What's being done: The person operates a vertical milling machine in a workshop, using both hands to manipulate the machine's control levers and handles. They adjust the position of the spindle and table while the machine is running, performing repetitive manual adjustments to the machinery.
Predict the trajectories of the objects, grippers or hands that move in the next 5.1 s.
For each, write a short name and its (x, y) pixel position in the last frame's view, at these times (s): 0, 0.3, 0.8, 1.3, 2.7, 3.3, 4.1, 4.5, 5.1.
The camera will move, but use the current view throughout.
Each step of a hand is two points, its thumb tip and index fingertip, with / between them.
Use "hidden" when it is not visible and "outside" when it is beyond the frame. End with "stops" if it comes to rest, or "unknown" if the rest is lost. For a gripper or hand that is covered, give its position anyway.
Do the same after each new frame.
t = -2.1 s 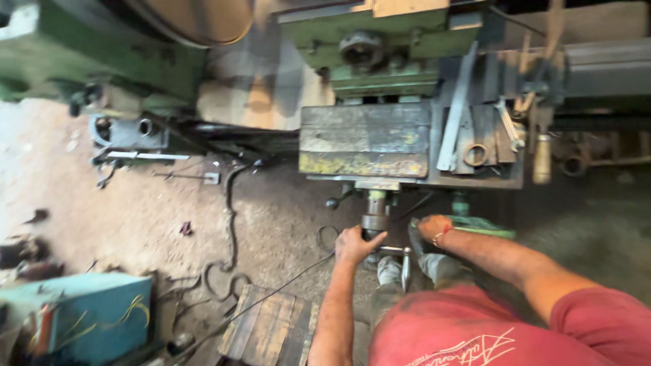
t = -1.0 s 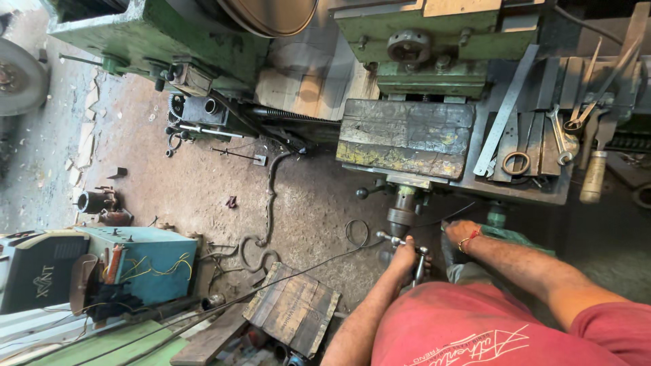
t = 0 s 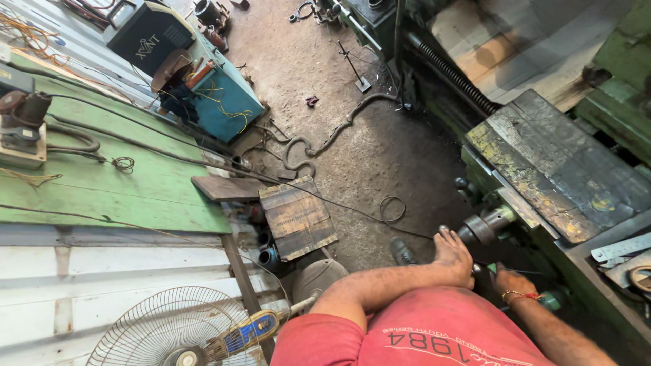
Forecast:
steel ball crank handle: (461, 252) (459, 252) (453, 246) (455, 242) (457, 237) (458, 235) (472, 239) stops
green handwheel: (524, 290) (529, 292) (535, 304) (535, 302) (538, 313) (541, 313) (545, 321) stops
left hand: (469, 278)/(453, 233) (468, 272)/(452, 230) (459, 263)/(452, 233) (458, 256)/(454, 235) (456, 249)/(464, 245) (450, 244)/(470, 246) (467, 239)/(465, 236) (468, 239)/(463, 236) (459, 247)/(461, 237)
right hand: (484, 269)/(495, 258) (490, 268)/(500, 262) (489, 264)/(498, 257) (491, 263)/(498, 255) (495, 271)/(503, 262) (498, 272)/(507, 263) (501, 275)/(508, 270) stops

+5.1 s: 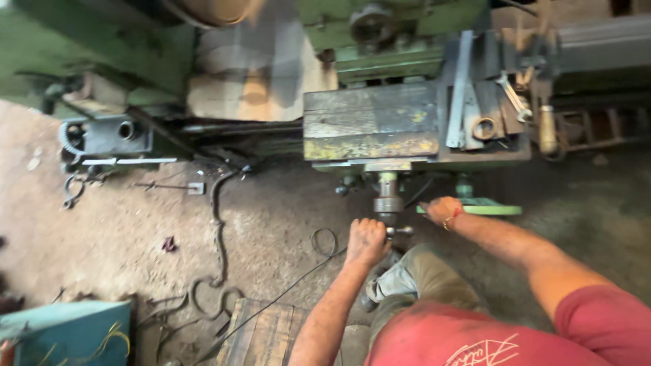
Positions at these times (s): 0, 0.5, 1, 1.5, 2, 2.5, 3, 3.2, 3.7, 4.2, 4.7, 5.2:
steel ball crank handle: (389, 231) (389, 233) (391, 234) (391, 234) (394, 237) (393, 239) (393, 241) (393, 241) (394, 239) (389, 232) (384, 231) (373, 234)
green handwheel: (471, 209) (470, 210) (470, 211) (471, 211) (475, 214) (476, 214) (474, 215) (473, 215) (475, 211) (478, 211) (466, 210) (440, 211)
left hand: (387, 242)/(380, 235) (388, 244)/(379, 234) (390, 246)/(379, 233) (391, 245)/(378, 234) (388, 244)/(383, 235) (387, 241)/(384, 233) (384, 239)/(383, 233) (384, 238)/(383, 231) (386, 234)/(384, 225) (418, 225)/(377, 221) (405, 239)/(371, 227) (391, 242)/(367, 233)
right hand: (424, 213)/(418, 203) (423, 216)/(417, 203) (422, 217)/(418, 204) (422, 218)/(418, 203) (432, 213)/(421, 205) (432, 214)/(423, 207) (434, 213)/(421, 205) (434, 213)/(422, 206) (433, 210)/(422, 204) (433, 210)/(420, 202) (418, 212)/(408, 203) (408, 220)/(410, 213)

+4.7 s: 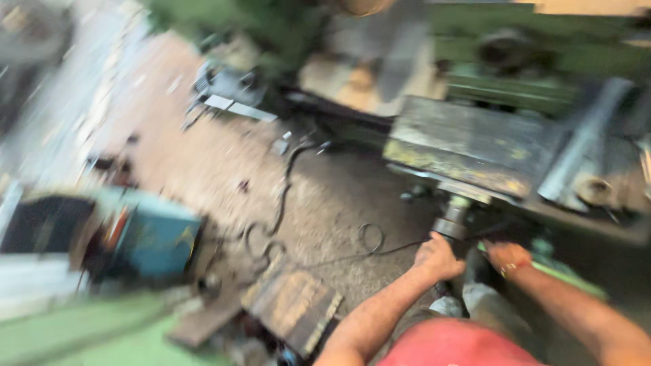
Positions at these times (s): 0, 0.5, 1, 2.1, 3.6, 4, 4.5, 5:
steel ball crank handle: (442, 247) (430, 247) (432, 253) (429, 256) (438, 259) stops
green handwheel: (544, 269) (511, 259) (482, 265) (509, 268) (536, 281) stops
left hand: (461, 263)/(430, 238) (445, 261)/(424, 243) (447, 267)/(431, 253) (441, 260)/(431, 248) (437, 259)/(434, 253) stops
right hand: (486, 247)/(480, 235) (471, 252)/(477, 247) (467, 255)/(471, 247) (484, 268)/(479, 249) (492, 271)/(489, 253) stops

